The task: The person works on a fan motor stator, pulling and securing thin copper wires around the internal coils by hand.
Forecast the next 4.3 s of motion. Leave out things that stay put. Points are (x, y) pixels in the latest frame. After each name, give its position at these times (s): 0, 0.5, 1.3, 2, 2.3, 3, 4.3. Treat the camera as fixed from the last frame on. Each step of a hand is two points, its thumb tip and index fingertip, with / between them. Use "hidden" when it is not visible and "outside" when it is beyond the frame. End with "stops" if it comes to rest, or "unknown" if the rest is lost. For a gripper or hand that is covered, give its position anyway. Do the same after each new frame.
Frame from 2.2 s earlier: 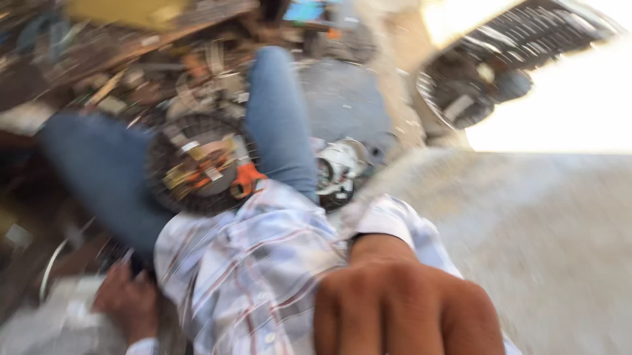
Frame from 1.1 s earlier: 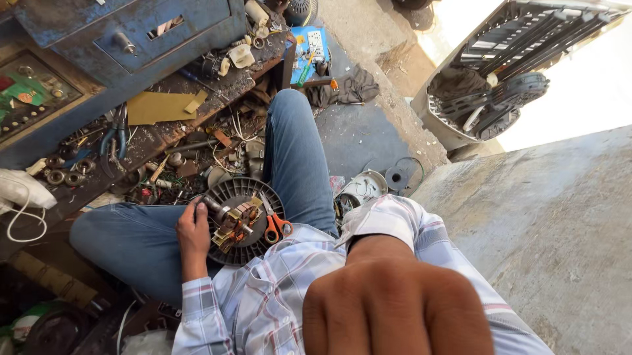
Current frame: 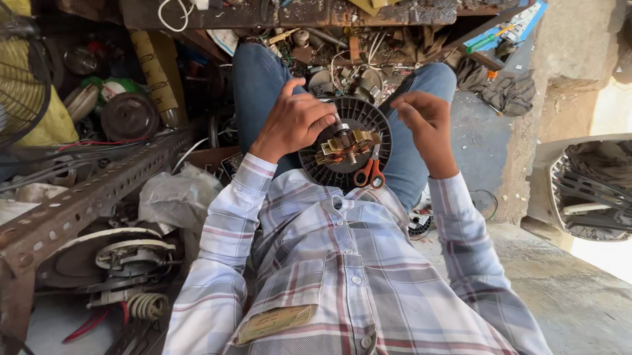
fan motor stator with shaft and copper coils: (347, 146) (347, 144) (347, 141) (356, 139) (366, 146) (353, 140) (351, 136)
left hand: (337, 122)/(329, 116) (348, 89)/(321, 96) (342, 182)/(346, 176) (351, 98)/(337, 96) (373, 126)/(362, 129) (349, 118)/(342, 111) (350, 185)/(343, 182)
right hand: (400, 108)/(394, 108) (331, 126)/(331, 122) (375, 125)/(377, 121) (377, 130)/(388, 130) (360, 119)/(357, 113) (355, 175)/(353, 152) (372, 152)/(367, 142)

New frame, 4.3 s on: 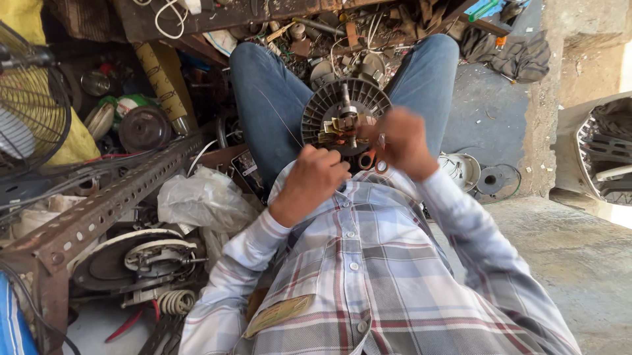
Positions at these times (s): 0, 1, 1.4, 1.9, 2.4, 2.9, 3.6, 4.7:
thin copper wire: (284, 126) hidden hidden hidden hidden hidden hidden (330, 101)
left hand: (350, 177)/(343, 175) (342, 94)/(329, 88) (324, 88)/(314, 90) (320, 88)/(311, 92) (321, 93)/(312, 96) (323, 92)/(312, 97) (323, 71)/(310, 77) (325, 84)/(324, 94)
right hand: (369, 141)/(363, 132) (347, 131)/(362, 113) (345, 131)/(337, 116) (340, 130)/(330, 123) (344, 139)/(342, 115) (349, 138)/(351, 113) (354, 94)/(344, 97) (363, 78)/(344, 90)

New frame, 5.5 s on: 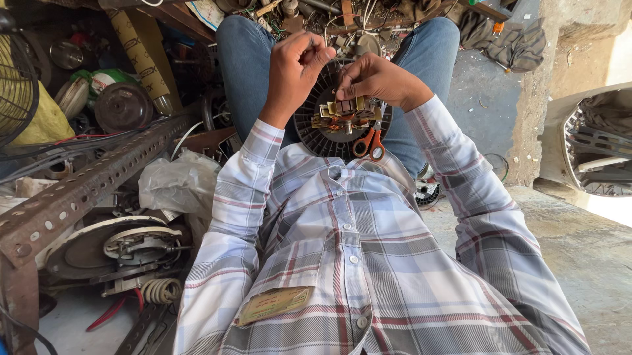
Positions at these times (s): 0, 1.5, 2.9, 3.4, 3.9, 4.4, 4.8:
thin copper wire: (336, 71) (292, 128) (286, 110) (290, 110) (294, 110) (293, 105) (291, 102)
left hand: (335, 50)/(321, 56) (346, 162)/(339, 158) (343, 154)/(336, 153) (357, 44)/(346, 41) (356, 159)/(353, 145) (337, 66)/(329, 63) (378, 42)/(368, 42)
right hand: (342, 97)/(338, 97) (363, 89)/(361, 83) (360, 134)/(353, 119) (365, 77)/(369, 73) (374, 85)/(376, 76) (355, 140)/(355, 123) (359, 85)/(356, 77)

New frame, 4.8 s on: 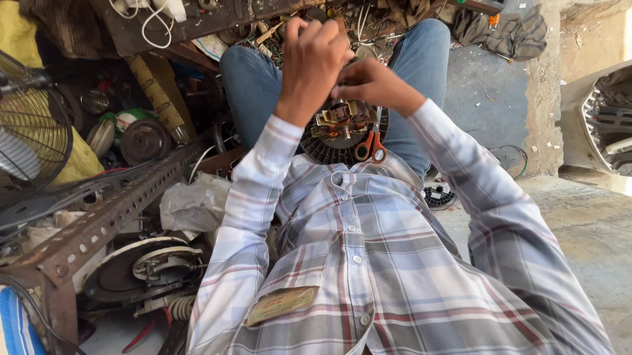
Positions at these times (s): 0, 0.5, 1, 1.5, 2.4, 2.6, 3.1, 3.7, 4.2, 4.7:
fan motor stator with shaft and copper coils: (344, 118) (336, 112) (341, 115) (350, 124) (342, 108) (344, 107) (333, 101) (332, 98) stops
thin copper wire: (278, 114) (275, 110) hidden hidden hidden hidden hidden hidden (258, 90) (250, 105)
left hand: (351, 47)/(341, 48) (340, 150)/(335, 148) (328, 83)/(319, 75) (352, 75)/(343, 73) (340, 122)/(331, 117) (342, 121)/(332, 117) (355, 137)/(351, 109) (359, 140)/(352, 106) (348, 143)/(342, 118) (332, 175)/(326, 168)
right hand: (342, 90)/(339, 83) (352, 119)/(352, 109) (345, 151)/(342, 128) (340, 86)/(337, 82) (354, 134)/(352, 126) (364, 103)/(363, 102) (365, 73)/(365, 70) (368, 68)/(368, 67) (355, 62)/(351, 56) (349, 121)/(344, 111)

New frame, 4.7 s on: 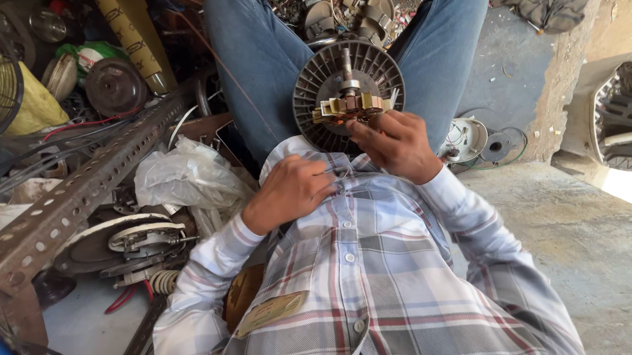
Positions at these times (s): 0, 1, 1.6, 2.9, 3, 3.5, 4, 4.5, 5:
fan motor stator with shaft and copper coils: (352, 106) (339, 105) (319, 71) (340, 99) (344, 102) (346, 106) (341, 99) (346, 101) (348, 95)
thin copper wire: (252, 104) hidden (241, 13) (259, 90) (260, 91) (268, 94) (275, 97) (277, 95) (279, 92)
left hand: (335, 193)/(329, 183) (334, 53)/(318, 61) (318, 34)/(300, 27) (330, 143)/(326, 147) (328, 124)/(320, 128) (341, 50)/(334, 53) (345, 147)/(340, 144) (334, 61)/(321, 61) (353, 122)/(352, 124)
right hand: (360, 134)/(357, 125) (384, 91)/(368, 82) (357, 68)/(359, 65) (350, 130)/(341, 114) (351, 133)/(345, 114) (343, 73)/(344, 66) (360, 88)/(366, 84) (357, 129)/(357, 119) (353, 82)/(348, 79)

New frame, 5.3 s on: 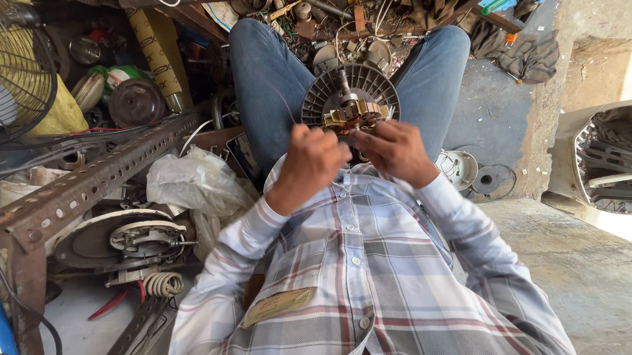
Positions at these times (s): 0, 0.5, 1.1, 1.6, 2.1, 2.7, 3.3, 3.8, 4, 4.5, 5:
fan motor stator with shaft and copper coils: (354, 114) (352, 125) (356, 113) (351, 127) (352, 118) (350, 125) (352, 115) (352, 124) (369, 128) (354, 115) (359, 120)
left hand: (349, 153)/(340, 157) (355, 51)/(346, 50) (354, 163)/(348, 157) (354, 68)/(343, 65) (357, 159)/(357, 153) (352, 57)/(343, 62) (346, 154)/(340, 158) (358, 61)/(350, 63) (367, 96)/(358, 105) (339, 133)/(337, 136) (369, 70)/(359, 74)
right hand: (362, 150)/(355, 135) (360, 95)/(365, 89) (364, 146)/(358, 129) (356, 99)/(360, 88) (371, 91)/(375, 84) (360, 99)/(364, 88) (360, 145)/(351, 133) (362, 102)/(368, 84) (357, 95)/(359, 93) (359, 145)/(355, 131) (352, 95)/(350, 89)

